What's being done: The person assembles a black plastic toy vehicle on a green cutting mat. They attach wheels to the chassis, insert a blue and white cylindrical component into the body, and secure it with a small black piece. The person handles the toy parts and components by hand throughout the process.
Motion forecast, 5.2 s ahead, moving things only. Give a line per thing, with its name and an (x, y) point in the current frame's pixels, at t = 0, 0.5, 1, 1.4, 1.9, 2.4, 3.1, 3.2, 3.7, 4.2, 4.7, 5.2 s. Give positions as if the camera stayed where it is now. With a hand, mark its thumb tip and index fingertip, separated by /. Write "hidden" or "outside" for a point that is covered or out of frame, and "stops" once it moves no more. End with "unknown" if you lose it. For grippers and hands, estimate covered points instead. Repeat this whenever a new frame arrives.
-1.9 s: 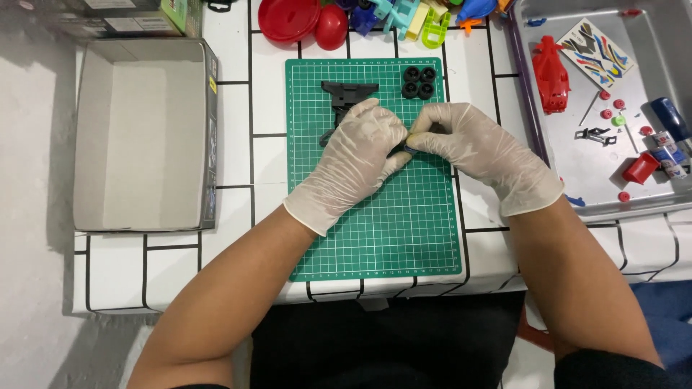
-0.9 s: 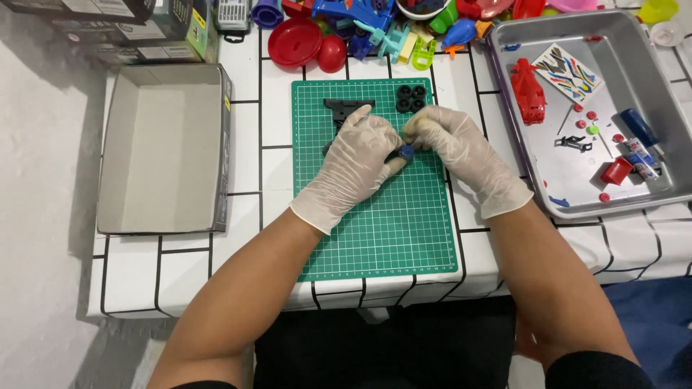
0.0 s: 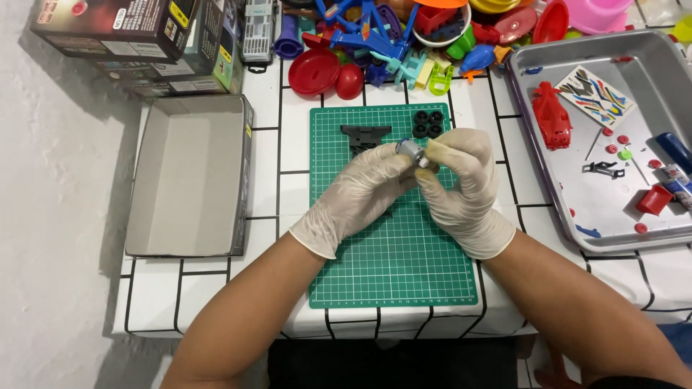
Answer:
blue and silver toy motor: (412, 153) (410, 149) (400, 141) (396, 138) (395, 138) (395, 139) (406, 153) (406, 154) (404, 156) (399, 146) (366, 126) (379, 136)
left hand: (410, 157)/(418, 154) (415, 158)/(417, 150) (409, 152)/(408, 140) (404, 148)/(403, 136) (404, 148)/(405, 136) (403, 148)/(404, 137) (416, 163)/(413, 146) (416, 168)/(414, 147) (416, 171)/(405, 157) (409, 162)/(407, 136) (372, 137)/(367, 115) (349, 133)/(356, 120)
right hand: (413, 166)/(427, 147) (419, 177)/(417, 159) (415, 162)/(431, 131) (415, 157)/(427, 128) (413, 160)/(418, 135) (408, 167)/(407, 153) (410, 165)/(414, 153) (415, 167)/(411, 162) (417, 170)/(415, 153) (438, 130)/(417, 115) (381, 125)/(374, 114) (384, 145)/(382, 122)

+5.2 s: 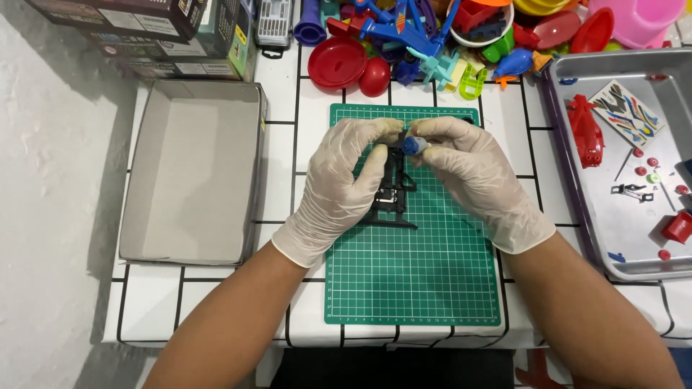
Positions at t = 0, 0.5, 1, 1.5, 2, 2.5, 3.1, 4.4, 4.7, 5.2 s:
blue and silver toy motor: (414, 145) (410, 151) (409, 156) (397, 149) (397, 150) (400, 158) (399, 159) (418, 150) (397, 180) (390, 190)
left hand: (390, 143)/(399, 130) (407, 158)/(394, 118) (415, 164)/(403, 116) (400, 154)/(388, 110) (402, 155)/(387, 106) (403, 166)/(383, 101) (404, 163)/(388, 107) (376, 152)/(372, 152) (354, 167)/(364, 164) (359, 188)/(364, 183)
right hand: (420, 155)/(418, 130) (410, 164)/(422, 137) (410, 165)/(432, 136) (415, 168)/(436, 127) (414, 164)/(424, 131) (415, 179)/(419, 147) (407, 173)/(421, 137) (419, 161)/(419, 138) (399, 194)/(393, 167) (390, 195)/(388, 190)

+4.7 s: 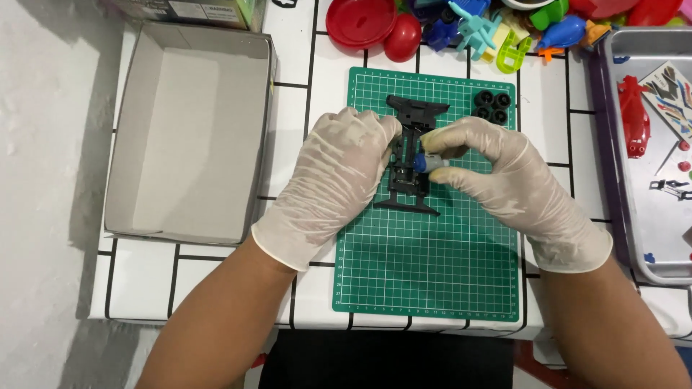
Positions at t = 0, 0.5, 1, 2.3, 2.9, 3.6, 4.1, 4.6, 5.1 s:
blue and silver toy motor: (428, 162) (418, 173) (415, 176) (410, 176) (407, 176) (404, 178) (405, 178) (404, 177) (410, 176)
left hand: (376, 143)/(388, 140) (377, 167)/(384, 162) (390, 171)/(393, 165) (389, 171)/(391, 164) (385, 169)/(388, 176) (384, 170)/(389, 174) (392, 174)/(389, 175) (386, 176)/(389, 175) (391, 179)/(392, 176)
right hand: (429, 179)/(424, 147) (417, 179)/(416, 173) (417, 185)/(416, 180) (412, 189)/(417, 185) (411, 181)/(406, 173) (411, 183)/(402, 173) (411, 182)/(401, 173) (421, 178)/(401, 176) (420, 178)/(413, 172)

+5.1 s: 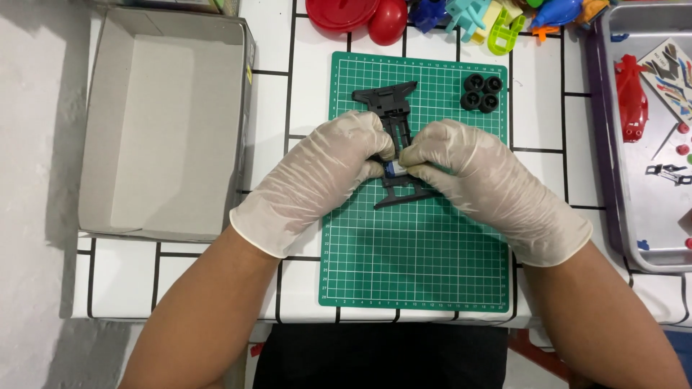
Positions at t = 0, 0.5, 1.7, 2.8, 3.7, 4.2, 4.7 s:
black plastic toy car chassis: (397, 143) (406, 141) (405, 138) (428, 87) (442, 80) (455, 94) (456, 99)
blue and silver toy motor: (397, 168) (405, 164) (405, 162) (423, 123) (426, 122) (433, 133) (431, 135)
left hand: (379, 170)/(380, 167) (384, 159)/(395, 145) (393, 163)/(393, 144) (420, 123)/(404, 96) (416, 121)/(407, 86) (429, 139)/(418, 106) (430, 139)/(422, 105)
right hand: (406, 169)/(399, 163) (444, 145)/(432, 143) (441, 134)/(430, 129) (450, 120)/(453, 96) (439, 131)/(435, 102) (446, 117)/(430, 108) (445, 121)/(433, 117)

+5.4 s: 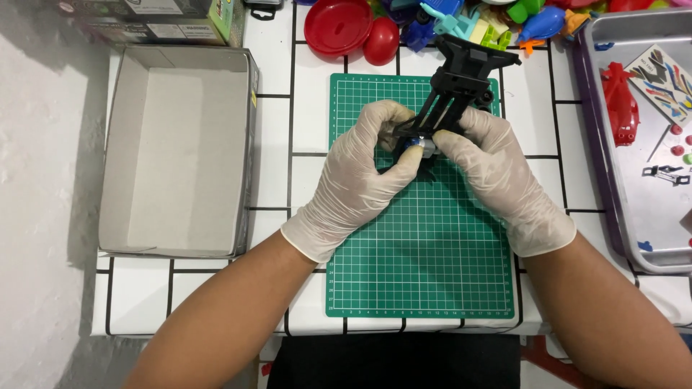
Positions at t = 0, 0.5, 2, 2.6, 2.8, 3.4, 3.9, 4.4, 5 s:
black plastic toy car chassis: (443, 109) (426, 102) (432, 144) (425, 146) (427, 145) (421, 156) (413, 151) (411, 141) (413, 139)
blue and silver toy motor: (424, 146) (417, 139) (425, 171) (415, 172) (416, 172) (413, 176) (406, 165) (405, 155) (406, 154)
left hand: (420, 149)/(410, 117) (410, 139)/(396, 112) (435, 147)/(436, 136) (442, 148)/(440, 148) (442, 146)/(439, 146) (439, 143)/(426, 151) (410, 120)/(413, 127) (400, 111)/(401, 116) (402, 107)/(403, 117)
right hand: (434, 136)/(416, 127) (457, 116)/(439, 104) (440, 124)/(444, 72) (439, 133)/(449, 94) (440, 128)/(450, 111) (433, 136)/(440, 81) (459, 94)/(462, 81) (466, 87)/(479, 119) (462, 92)/(476, 117)

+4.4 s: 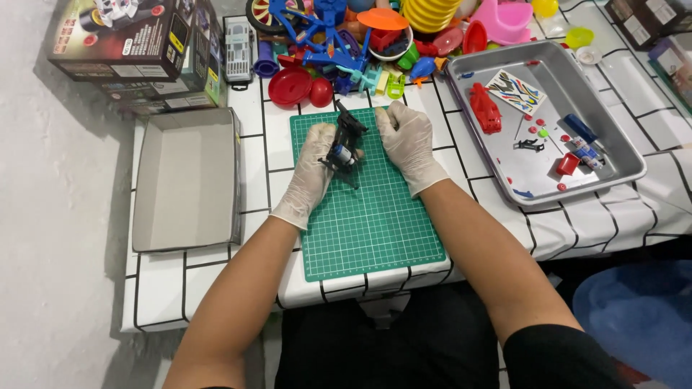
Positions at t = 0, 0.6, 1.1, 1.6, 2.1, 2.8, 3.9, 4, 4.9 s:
right hand: (377, 110)/(392, 128) (377, 113)/(390, 127) (386, 105)/(389, 96) (394, 108)/(396, 108) (389, 108)/(391, 107) (405, 123)/(399, 85) (398, 118)/(401, 84) stops

